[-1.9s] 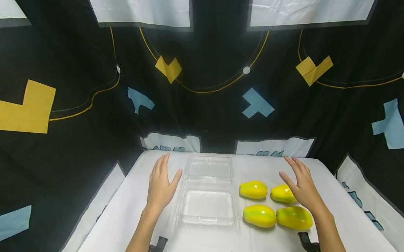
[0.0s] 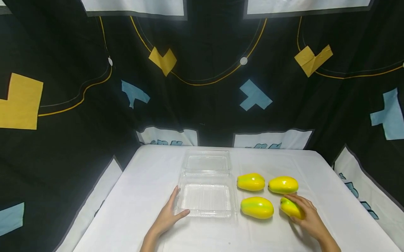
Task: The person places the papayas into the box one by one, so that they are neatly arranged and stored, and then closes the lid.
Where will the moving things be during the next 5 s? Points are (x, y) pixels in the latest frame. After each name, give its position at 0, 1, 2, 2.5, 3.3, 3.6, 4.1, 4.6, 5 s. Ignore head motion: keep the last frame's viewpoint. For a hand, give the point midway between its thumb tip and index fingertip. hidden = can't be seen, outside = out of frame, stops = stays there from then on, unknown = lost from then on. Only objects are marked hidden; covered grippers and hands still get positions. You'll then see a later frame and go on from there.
yellow papaya: (293, 208) (290, 208) (248, 176) (210, 171) (192, 180) stops
right hand: (282, 205) (280, 199) (240, 169) (202, 166) (183, 176) (183, 177) (181, 178) (182, 176) (196, 171)

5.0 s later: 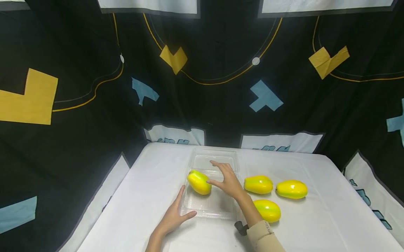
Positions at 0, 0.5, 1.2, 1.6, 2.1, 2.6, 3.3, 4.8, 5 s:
yellow papaya: (266, 211) (266, 211) (266, 211) (264, 209) (265, 210) (267, 211) (254, 191) (201, 197) (200, 197)
right hand: (204, 171) (234, 173) (251, 200) (253, 206) (257, 208) (259, 206) (249, 189) (195, 196) (194, 196)

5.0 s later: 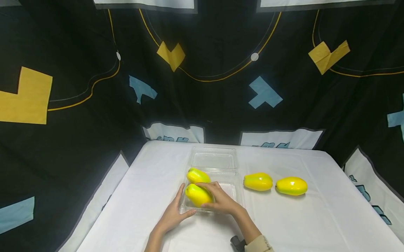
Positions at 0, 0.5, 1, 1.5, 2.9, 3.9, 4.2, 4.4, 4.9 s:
yellow papaya: (292, 186) (292, 186) (292, 186) (292, 186) (292, 186) (295, 184) (296, 188) (296, 187) (281, 177)
right hand: (193, 194) (192, 195) (192, 195) (194, 192) (276, 173) (286, 180) (287, 179) (286, 178) (272, 170)

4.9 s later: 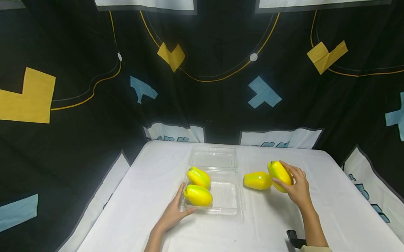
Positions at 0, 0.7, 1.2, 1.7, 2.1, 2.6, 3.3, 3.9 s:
yellow papaya: (280, 176) (232, 171) (222, 178) stops
right hand: (271, 169) (223, 167) (212, 176) (212, 178) (213, 179) (214, 178) (242, 172) (246, 177)

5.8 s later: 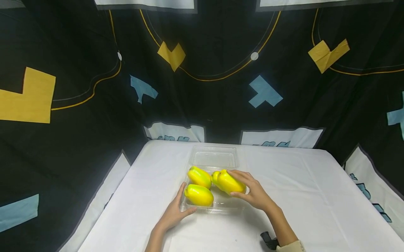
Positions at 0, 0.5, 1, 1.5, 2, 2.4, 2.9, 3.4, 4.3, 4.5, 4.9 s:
yellow papaya: (232, 183) (224, 192) (225, 195) stops
clear plastic box with hinged lid: (213, 181) (213, 181) (213, 181) (213, 181) (213, 181) (213, 181) (213, 181) (213, 181) (214, 176) (214, 173) (214, 172)
right hand: (224, 182) (216, 190) (216, 194) (217, 194) (218, 192) (226, 172) (237, 143) (233, 152) (234, 151) (234, 145) (236, 137)

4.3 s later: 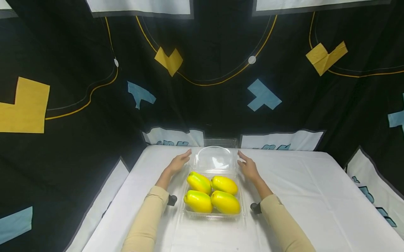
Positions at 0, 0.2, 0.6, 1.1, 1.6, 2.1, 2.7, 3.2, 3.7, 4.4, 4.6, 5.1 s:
clear plastic box with hinged lid: (213, 182) (213, 179) (213, 178) (214, 180) (213, 185) (212, 189) (213, 194) stops
left hand: (186, 152) (185, 147) (183, 138) (182, 135) (178, 143) (178, 154) (178, 179) (178, 191) (178, 196) (179, 197) stops
right hand: (233, 155) (233, 149) (235, 141) (237, 138) (239, 143) (239, 160) (240, 188) (239, 197) (239, 200) stops

